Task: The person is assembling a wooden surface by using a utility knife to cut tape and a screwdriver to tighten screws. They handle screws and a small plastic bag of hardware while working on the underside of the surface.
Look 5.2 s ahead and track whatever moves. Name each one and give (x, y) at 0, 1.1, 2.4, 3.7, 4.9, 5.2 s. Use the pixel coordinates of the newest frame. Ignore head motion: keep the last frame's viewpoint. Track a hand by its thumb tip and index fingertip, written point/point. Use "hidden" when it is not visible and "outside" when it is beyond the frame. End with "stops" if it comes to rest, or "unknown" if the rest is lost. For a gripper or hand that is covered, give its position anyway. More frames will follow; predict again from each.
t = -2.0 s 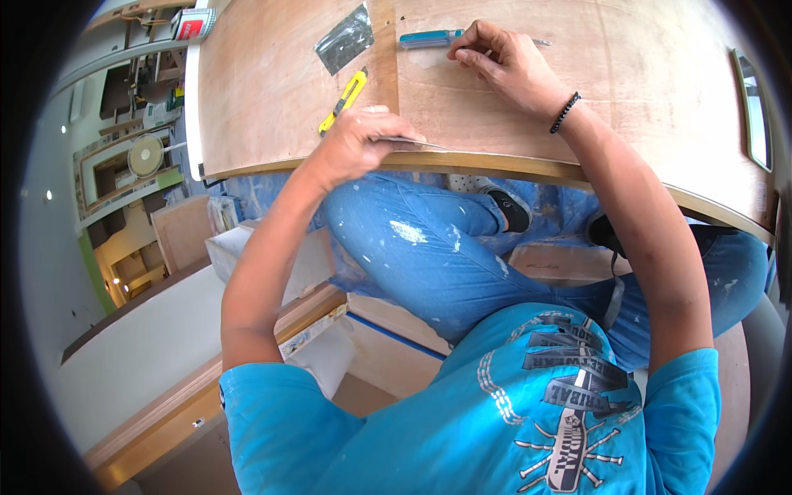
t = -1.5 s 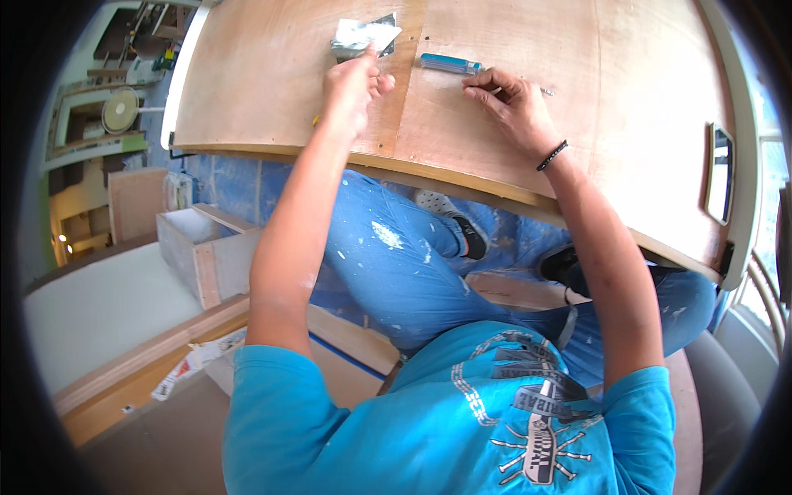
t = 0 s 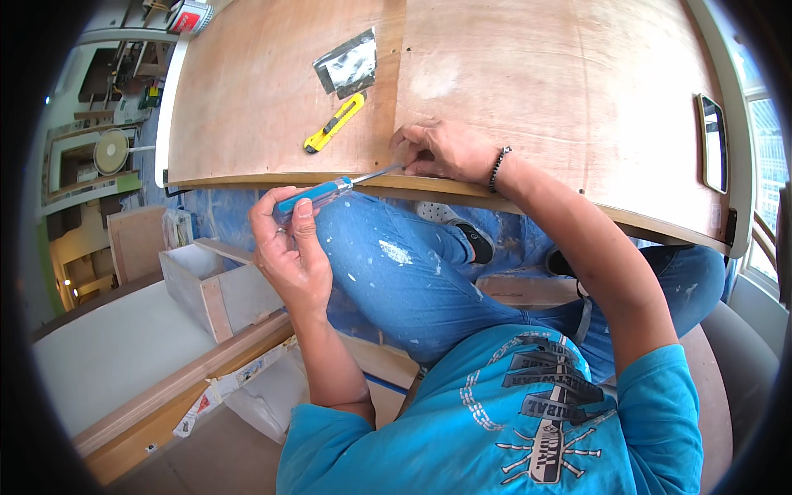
blue-handled screwdriver: (332, 189) (333, 187) (334, 183) (363, 193) (377, 175) (369, 171)
left hand: (301, 202)/(288, 190) (302, 197)/(291, 186) (347, 182)/(335, 130) (368, 206)/(347, 174) (378, 189)/(347, 160) (352, 187)/(325, 158)
right hand: (409, 172)/(400, 147) (409, 172)/(402, 151) (374, 187)/(365, 153) (353, 208)/(343, 175) (355, 198)/(348, 177) (357, 200)/(342, 181)

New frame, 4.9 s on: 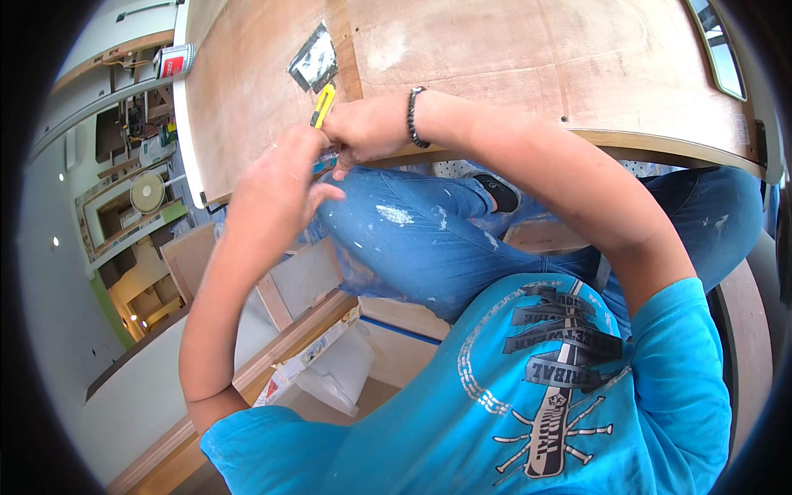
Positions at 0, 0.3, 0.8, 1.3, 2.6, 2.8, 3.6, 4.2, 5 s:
blue-handled screwdriver: (325, 161) (328, 157) (322, 160) (319, 165) (328, 155) (315, 175) hidden hidden (316, 174)
left hand: (342, 169)/(312, 152) (327, 172)/(300, 154) (323, 179)/(300, 173) (322, 172)/(299, 179) (323, 157)/(321, 142) (330, 166)/(303, 187) (326, 176)/(326, 153) (346, 183)/(325, 158) (336, 155)/(321, 171)
right hand: (340, 178)/(333, 162) (341, 180)/(327, 166) (335, 186)/(322, 163) (333, 188)/(325, 166) (339, 176)/(329, 161) (336, 184)/(324, 168) (340, 173)/(332, 161) (349, 175)/(351, 158) (340, 177)/(335, 171)

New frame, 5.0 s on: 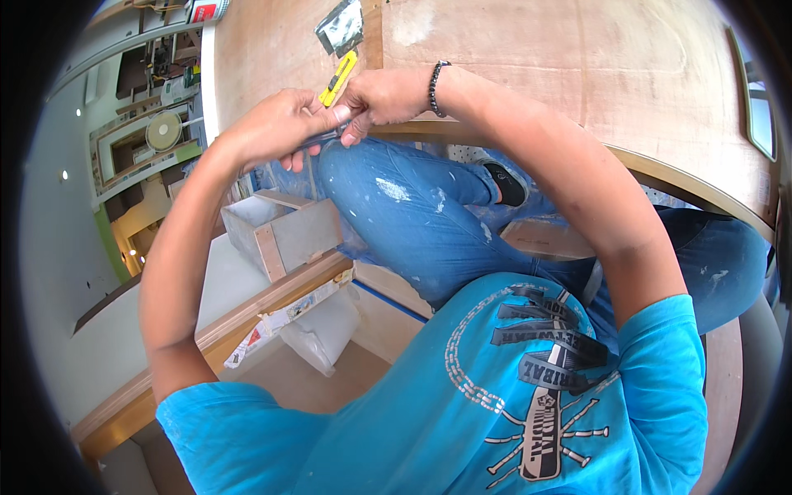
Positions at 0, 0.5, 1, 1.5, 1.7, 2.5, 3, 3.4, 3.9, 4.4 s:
blue-handled screwdriver: (322, 137) (325, 140) (334, 121) (343, 128) (333, 119) (325, 137) (345, 129) (279, 82) (364, 46) (361, 58)
left hand: (344, 122)/(328, 135) (348, 130)/(331, 155) (346, 114)/(332, 132) (335, 147)/(320, 132) (350, 127)/(335, 132) (344, 121)/(328, 154) (344, 141)/(324, 127) (287, 89)/(271, 93) (371, 58)/(360, 51) (346, 80)/(337, 72)
right hand: (346, 144)/(343, 136) (358, 139)/(348, 132) (373, 133)/(361, 134) (378, 133)/(368, 130) (375, 128)/(367, 126) (375, 127)/(368, 126) (388, 119)/(379, 118) (403, 102)/(397, 98) (459, 150)/(465, 147) (584, 386)/(581, 383)

